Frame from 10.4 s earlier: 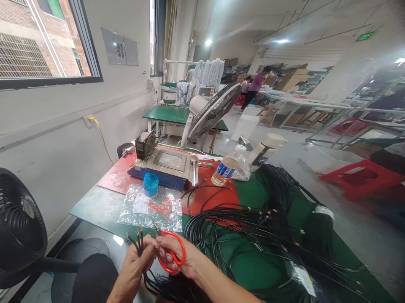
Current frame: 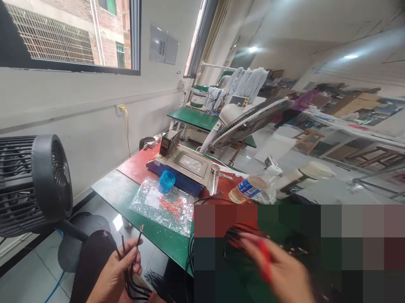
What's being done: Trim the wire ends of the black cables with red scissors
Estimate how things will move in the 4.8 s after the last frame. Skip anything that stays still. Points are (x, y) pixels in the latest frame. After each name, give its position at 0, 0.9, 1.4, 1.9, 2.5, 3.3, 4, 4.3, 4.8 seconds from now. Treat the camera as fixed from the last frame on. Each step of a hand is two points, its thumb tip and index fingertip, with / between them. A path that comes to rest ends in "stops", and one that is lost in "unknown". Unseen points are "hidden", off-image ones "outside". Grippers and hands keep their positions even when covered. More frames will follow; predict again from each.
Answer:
red-handled scissors: (263, 256) (169, 241) (168, 251) (173, 259) (178, 252) (189, 237) (183, 236) (179, 242) (178, 242)
small bunch of black cables: (128, 269) (134, 264) (133, 263) (136, 258) (145, 245) (154, 233) (152, 245) stops
left hand: (136, 247)/(140, 242) (151, 242)/(152, 246) (150, 241)/(150, 250) (153, 236)/(154, 237) (166, 230)/(164, 232) (173, 221)/(170, 222) (171, 235)/(169, 237) (169, 232)/(166, 246) (171, 234)/(169, 246)
right hand: (246, 247)/(245, 244) (158, 235)/(161, 240) (170, 242)/(170, 250) (160, 258)/(172, 260) (167, 248)/(185, 257) (176, 232)/(187, 244) (171, 228)/(174, 244) (169, 229)/(167, 247) (168, 225)/(167, 246)

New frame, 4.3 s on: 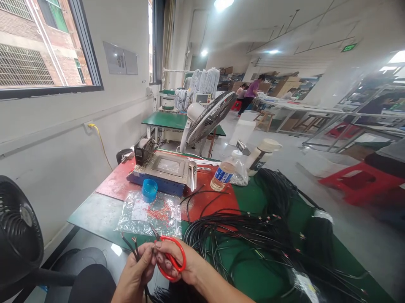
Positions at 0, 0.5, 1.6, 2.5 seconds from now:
left hand: (154, 245)/(155, 261) (155, 247)/(157, 260) (154, 246)/(158, 251) (156, 249)/(158, 259)

